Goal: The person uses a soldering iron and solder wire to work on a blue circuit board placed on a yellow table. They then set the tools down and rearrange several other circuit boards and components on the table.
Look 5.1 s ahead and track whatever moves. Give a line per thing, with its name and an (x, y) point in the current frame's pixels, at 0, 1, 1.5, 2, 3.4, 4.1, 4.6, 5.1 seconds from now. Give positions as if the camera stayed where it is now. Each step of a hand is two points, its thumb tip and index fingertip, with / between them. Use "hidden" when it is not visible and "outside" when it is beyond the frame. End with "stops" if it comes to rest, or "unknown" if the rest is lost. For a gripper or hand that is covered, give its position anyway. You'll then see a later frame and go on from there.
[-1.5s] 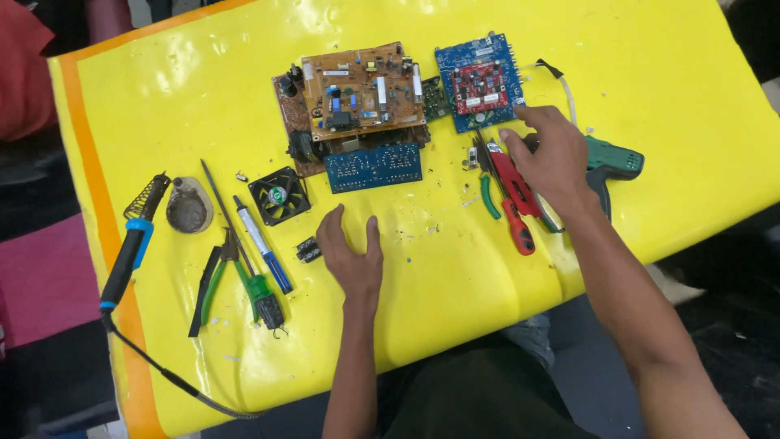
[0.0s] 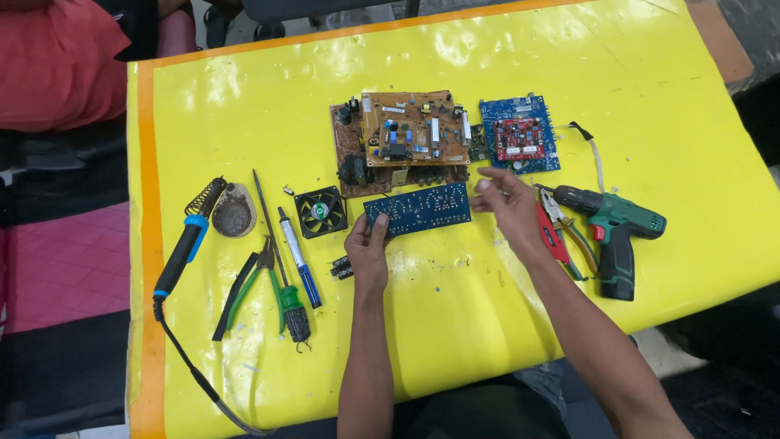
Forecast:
long dark blue circuit board: (418, 210) (415, 212) (411, 214) (357, 216) (555, 125) (524, 134) (560, 135) (553, 132)
brown circuit board with blue capacitors and white heatsink: (413, 128) (415, 131) (428, 127) (463, 220) (437, 261) stops
left hand: (383, 219)/(379, 208) (383, 221)/(377, 209) (380, 223)/(374, 211) (319, 250)/(311, 237) (435, 243)/(418, 221) (439, 285)/(410, 246) (449, 297)/(419, 249) (448, 293)/(421, 254)
right hand: (483, 186)/(480, 172) (461, 130)/(468, 138) (471, 117)/(483, 124) (504, 228)/(505, 219) (581, 151)/(590, 143) (542, 151)/(550, 145) (577, 155)/(583, 150) (571, 153)/(570, 150)

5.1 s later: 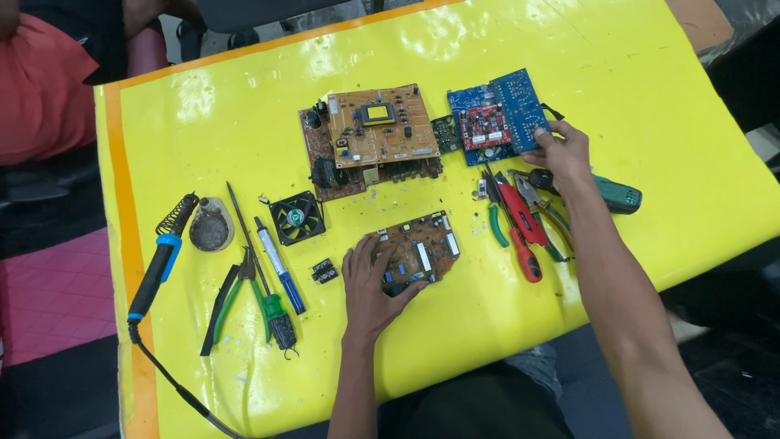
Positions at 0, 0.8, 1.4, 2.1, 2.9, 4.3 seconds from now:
brown circuit board with blue capacitors and white heatsink: (413, 252) (413, 254) (414, 253) (414, 245) (414, 230) (413, 223)
left hand: (427, 283)/(396, 246) (421, 279)/(395, 250) (424, 286)/(391, 244) (420, 288)/(388, 250) (419, 272)/(384, 241) (375, 247)/(363, 224)
right hand: (541, 131)/(540, 127) (532, 129)/(535, 118) (511, 155)/(515, 130) (437, 251)/(436, 217) (442, 213)/(450, 182) (446, 203)/(447, 181)

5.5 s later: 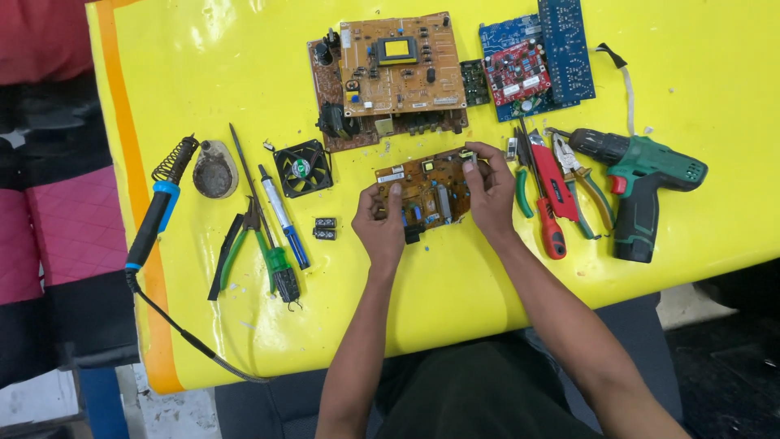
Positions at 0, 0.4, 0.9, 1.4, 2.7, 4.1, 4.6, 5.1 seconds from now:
left hand: (394, 193)/(389, 187) (391, 192)/(390, 187) (387, 193)/(389, 189) (392, 210)/(380, 180) (380, 201)/(369, 177) (394, 213)/(397, 202) (419, 224)/(399, 204) (422, 227)/(402, 204)
right hand: (475, 168)/(470, 150) (466, 168)/(468, 148) (473, 165)/(467, 150) (479, 165)/(473, 148) (447, 187)/(459, 139) (438, 222)/(429, 209) (436, 221)/(432, 218) (434, 220)/(432, 218)

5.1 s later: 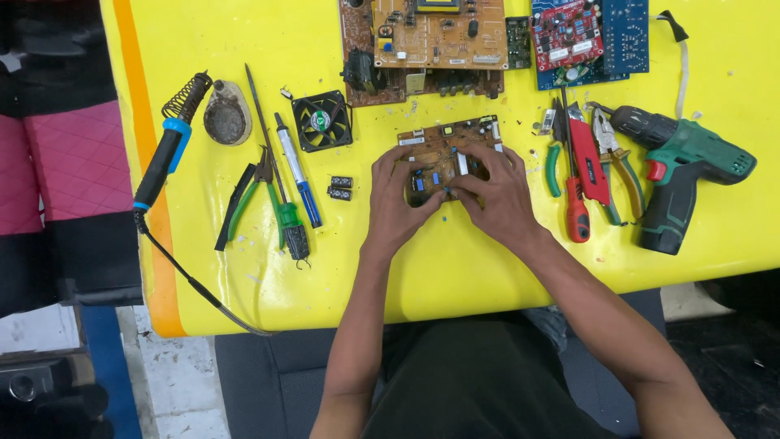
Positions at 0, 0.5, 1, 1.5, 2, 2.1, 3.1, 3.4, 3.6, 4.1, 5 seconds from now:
left hand: (441, 194)/(424, 168) (448, 196)/(445, 179) (444, 195)/(443, 187) (445, 193)/(444, 187) (452, 192)/(443, 173) stops
right hand: (455, 187)/(453, 185) (455, 185)/(452, 183) (456, 187)/(454, 183) (455, 187)/(454, 184) (494, 161)/(486, 147) (490, 166)/(484, 153) (490, 163)/(482, 148) (496, 170)/(494, 159) (492, 166)/(494, 156) (505, 154)/(499, 139) (492, 163)/(492, 152)

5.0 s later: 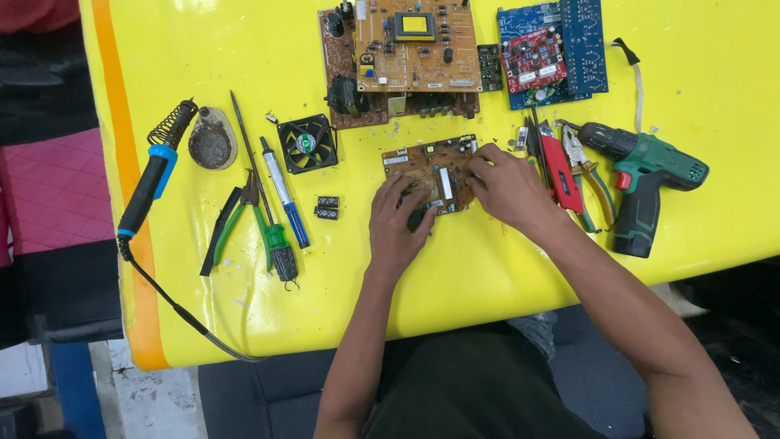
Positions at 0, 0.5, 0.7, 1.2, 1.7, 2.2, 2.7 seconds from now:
left hand: (434, 206)/(428, 192) (433, 208)/(426, 192) (434, 207)/(427, 191) (431, 206)/(424, 189) (430, 206)/(424, 189) (434, 207)/(427, 191) (436, 171)/(431, 164)
right hand: (472, 179)/(471, 169) (466, 179)/(464, 163) (440, 176)/(438, 165) (436, 174)/(437, 160) (435, 176)/(435, 164) (453, 176)/(450, 161) (465, 182)/(463, 170)

